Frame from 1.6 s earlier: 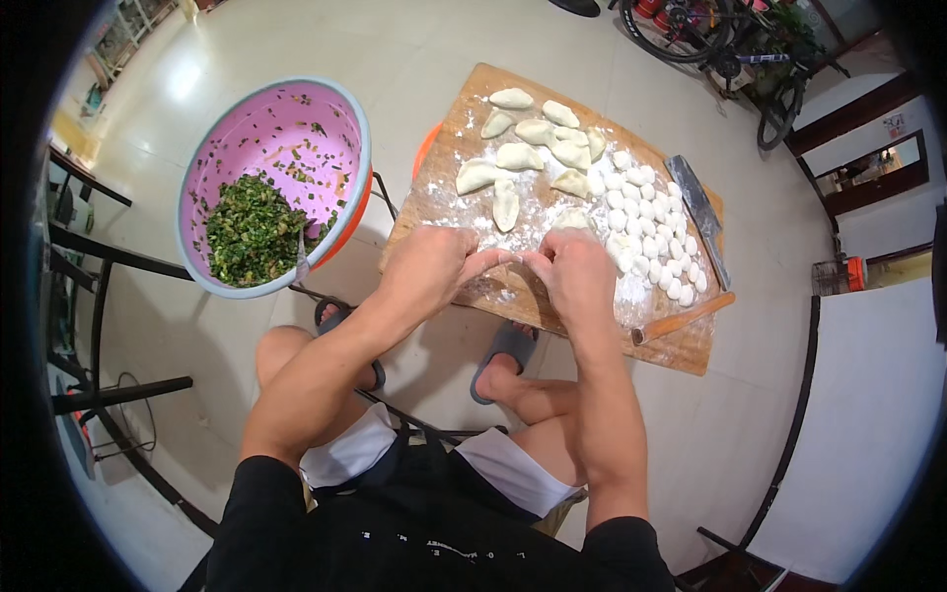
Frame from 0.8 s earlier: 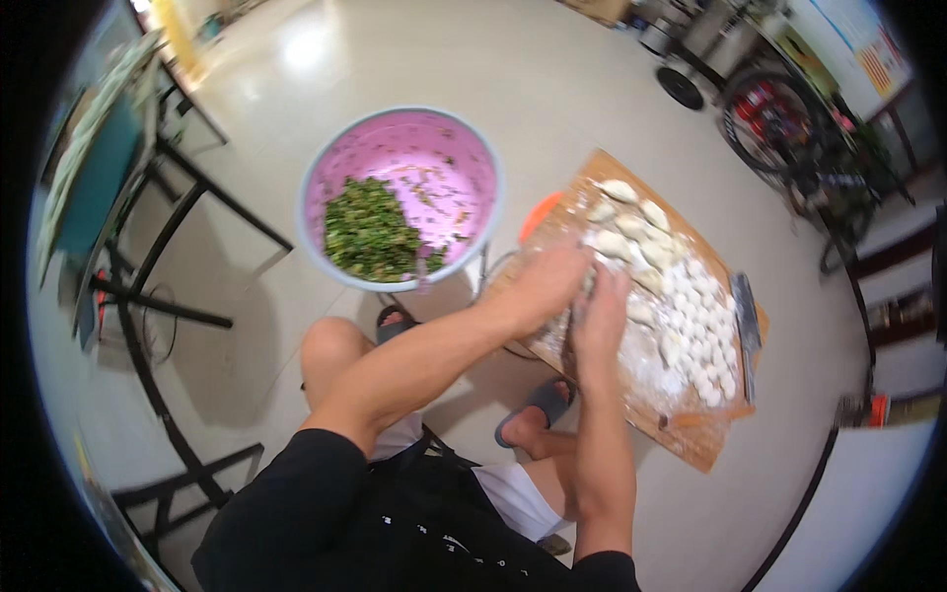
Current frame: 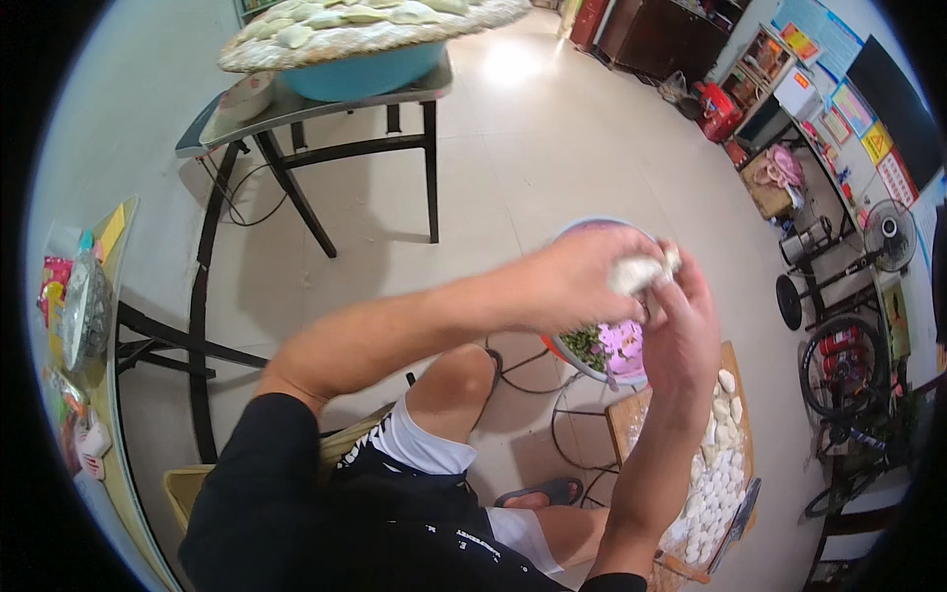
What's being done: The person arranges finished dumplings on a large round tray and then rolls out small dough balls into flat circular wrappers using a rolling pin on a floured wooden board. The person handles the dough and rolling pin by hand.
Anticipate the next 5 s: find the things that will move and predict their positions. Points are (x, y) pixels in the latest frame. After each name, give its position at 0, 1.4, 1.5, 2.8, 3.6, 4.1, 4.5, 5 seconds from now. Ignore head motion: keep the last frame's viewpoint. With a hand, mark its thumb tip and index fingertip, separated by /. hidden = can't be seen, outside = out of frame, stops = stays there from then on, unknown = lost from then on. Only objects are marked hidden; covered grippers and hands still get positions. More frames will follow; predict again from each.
pale folded dumpling: hidden hidden hidden (686, 492) (692, 476) (638, 269) (438, 2) outside
pale folded dumpling: hidden hidden hidden (678, 466) (693, 437) (600, 216) outside outside
left hand: (640, 313)/(662, 265) (347, 82)/outside (385, 103)/(401, 2) (670, 468)/(684, 460) (693, 451)/(699, 449) (610, 247)/(623, 234) outside/(400, 7) outside
right hand: (658, 271)/(659, 238) (760, 295)/(753, 287) (763, 323)/(756, 315) (669, 493)/(685, 490) (705, 455)/(701, 446) (640, 226)/(631, 201) outside outside

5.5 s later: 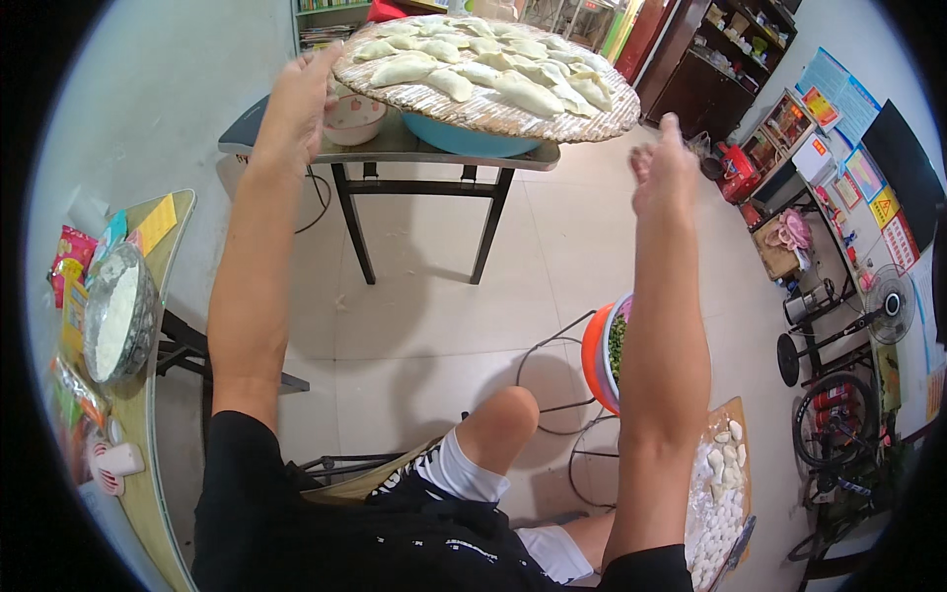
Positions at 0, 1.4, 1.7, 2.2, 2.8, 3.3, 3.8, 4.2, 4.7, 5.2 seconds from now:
large round woven tray: (485, 77) (675, 353) (654, 358) stops
plump crescent dumpling: (716, 458) (716, 458) (716, 458) (716, 458) (716, 458) (716, 454) (718, 462) (720, 468) (757, 340) (700, 295)
yellowish folded dumpling: (718, 487) (718, 487) (718, 487) (718, 487) (718, 487) (712, 484) (705, 488) (719, 494) (748, 371) (707, 316)
left hand: (338, 40)/(340, 49) (609, 320)/(611, 299) (588, 323)/(593, 306) (580, 320)/(578, 312) (657, 382)/(667, 369) (699, 470)/(711, 458) (707, 463)/(711, 454) (710, 469)/(712, 463) (756, 351)/(754, 333) (698, 304)/(700, 291)
right hand: (662, 113)/(645, 126) (713, 448)/(714, 436) (687, 442)/(689, 436) (689, 451)/(683, 446) (719, 498)/(718, 496) (708, 494)/(724, 485) (700, 496)/(714, 486) (712, 497)/(719, 492) (739, 373)/(741, 364) (705, 316)/(706, 309)

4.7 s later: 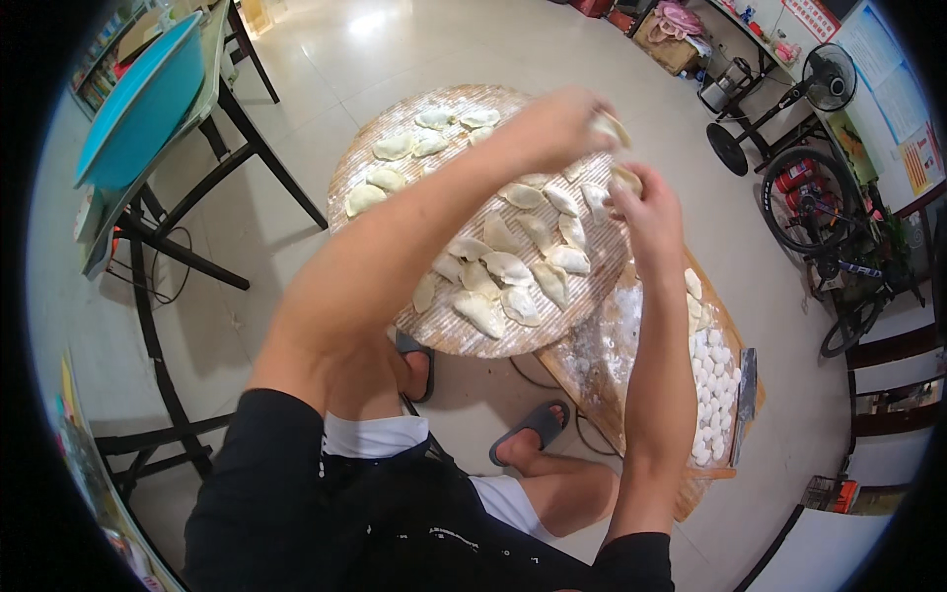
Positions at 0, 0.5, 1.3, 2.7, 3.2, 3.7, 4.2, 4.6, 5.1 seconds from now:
plump crescent dumpling: (608, 130) (526, 112) (514, 113) stops
yellowish folded dumpling: (624, 178) (542, 130) (543, 133) hidden hidden (541, 131) stops
pale crescent dumpling: (669, 286) (669, 286) (669, 286) (669, 286) (674, 299) (678, 313) (683, 328) (688, 343) (668, 327)
left hand: (611, 145)/(601, 123) (524, 123)/(525, 108) (440, 129)/(448, 117) (674, 282)/(669, 273) (649, 301)/(653, 290) (661, 311)/(654, 304) (678, 349)/(678, 343) (683, 362)/(691, 340) (670, 344)/(672, 329)
right hand: (611, 186)/(613, 171) (539, 132)/(540, 124) (565, 139)/(566, 136) (695, 305)/(701, 303) (668, 329)/(678, 310) (669, 329)/(673, 311) (681, 345)/(677, 324) (691, 338)/(687, 323) (691, 340)/(692, 322)

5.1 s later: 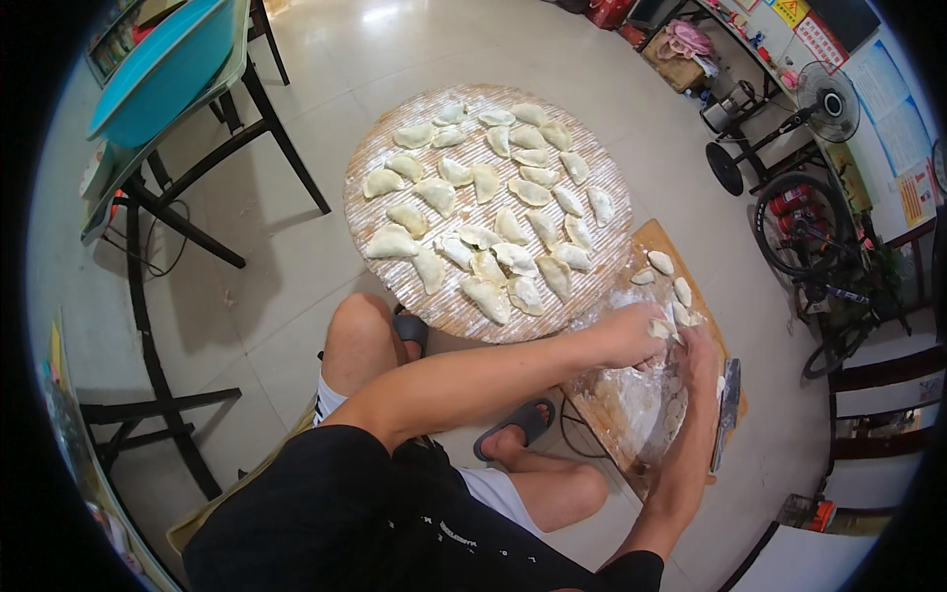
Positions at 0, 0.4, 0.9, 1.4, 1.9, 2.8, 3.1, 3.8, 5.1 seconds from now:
pale crescent dumpling: (660, 329) (622, 258) (443, 93) (429, 102) hidden hidden hidden hidden hidden
pale crescent dumpling: (679, 315) (678, 286) (620, 158) (601, 171) (601, 170) (601, 169) (601, 169) (601, 169) hidden
small pointed dumpling: (644, 275) (644, 275) (644, 275) (644, 275) (644, 275) hidden hidden (482, 107) hidden
slim folded dumpling: (680, 311) (680, 311) (680, 311) (680, 311) (680, 311) (671, 307) (660, 285) (616, 213) (606, 232)
left hand: (662, 344)/(663, 331) (633, 278)/(636, 259) (442, 106)/(443, 92) (434, 103)/(427, 86) (623, 188)/(619, 161) (636, 289)/(635, 276) (649, 296)/(650, 298) (483, 123)/(484, 108) (635, 187)/(627, 168)
right hand: (679, 346)/(681, 329) (691, 273)/(681, 262) (609, 166)/(612, 156) (606, 164)/(610, 158) (701, 270)/(701, 267) (663, 314)/(672, 306) (666, 318)/(668, 310) (612, 223)/(620, 207) (701, 292)/(704, 289)

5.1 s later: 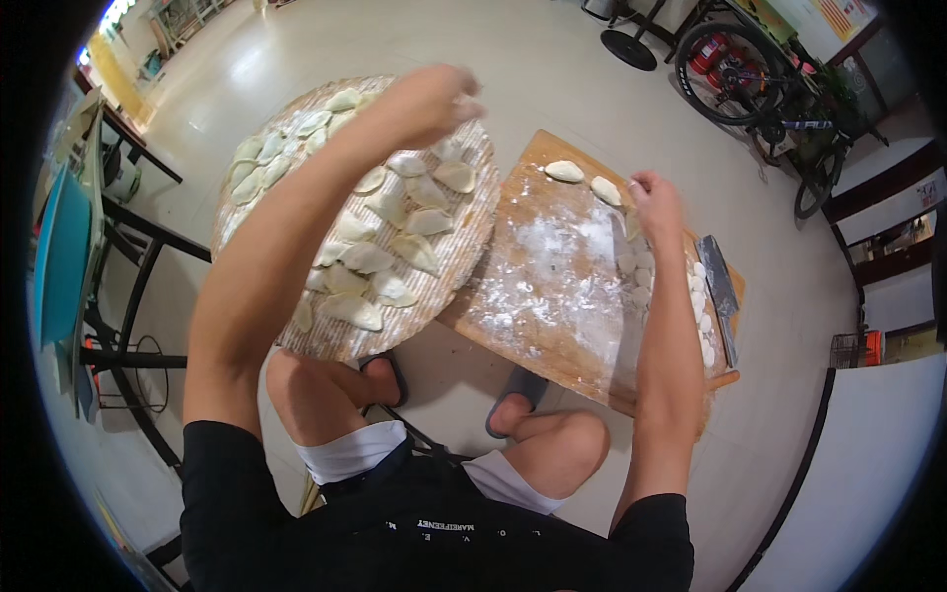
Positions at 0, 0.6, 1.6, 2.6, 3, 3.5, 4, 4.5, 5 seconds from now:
white crescent dumpling: (564, 172) hidden (455, 128) (245, 203) hidden hidden hidden hidden hidden
white crescent dumpling: (605, 189) (595, 191) (519, 122) (332, 116) hidden hidden hidden hidden hidden
narrow yellowish dumpling: (632, 225) (632, 225) (632, 225) (632, 225) (632, 225) (613, 209) (594, 193) (403, 121) (403, 121)
left hand: (477, 111)/(465, 95) (570, 193)/(570, 170) (451, 150)/(452, 134) (248, 221)/(243, 192) (323, 163)/(317, 132) (591, 240)/(583, 235) (567, 305)/(558, 273) (256, 261)/(267, 233) (225, 248)/(228, 228)
right hand: (631, 183)/(635, 178) (600, 204)/(601, 188) (517, 132)/(518, 114) (360, 141)/(363, 118) (643, 157)/(647, 148) (618, 222)/(626, 222) (590, 204)/(590, 181) (414, 140)/(414, 115) (472, 126)/(486, 107)

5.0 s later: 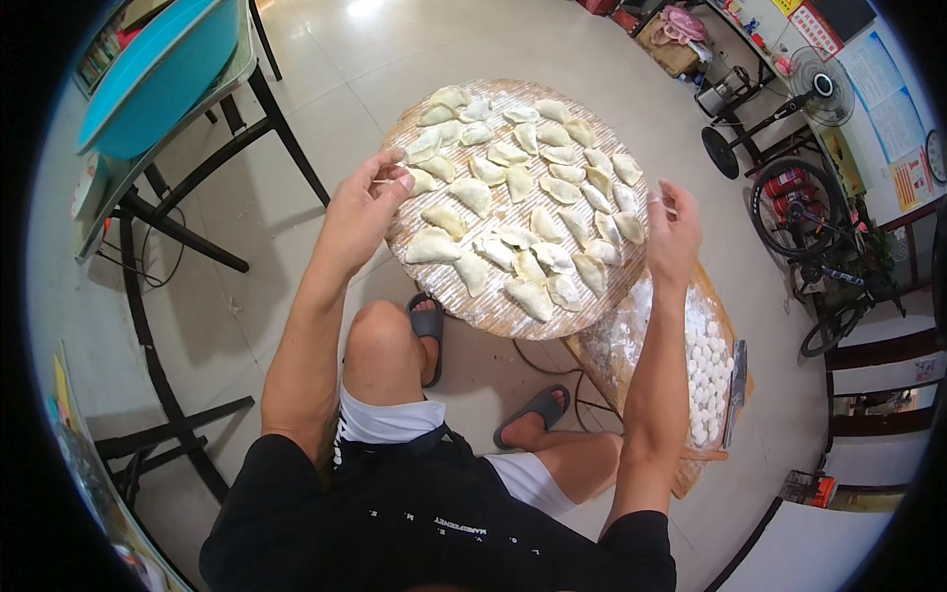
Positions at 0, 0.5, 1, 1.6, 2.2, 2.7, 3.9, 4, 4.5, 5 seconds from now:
large round woven tray: (515, 209) (513, 207) (519, 206) (479, 174) (199, 105) (141, 117) (135, 123) (135, 123) hidden hidden
small white dough ball: hidden hidden hidden hidden hidden hidden hidden (681, 385) (697, 376) (663, 351)
left hand: (408, 177)/(402, 158) (384, 178)/(370, 169) (388, 172)/(386, 161) (301, 129)/(319, 125) (68, 155)/(88, 145) (60, 176)/(73, 168) (256, 207)/(272, 175) (456, 249)/(471, 224) (659, 344)/(672, 328) (640, 339)/(652, 330)
right hand: (653, 197)/(662, 185) (651, 238)/(641, 236) (648, 239)/(645, 232) (702, 176)/(684, 168) outside outside (656, 273)/(646, 265) (674, 304)/(669, 301) (684, 372)/(706, 369) (631, 370)/(654, 349)

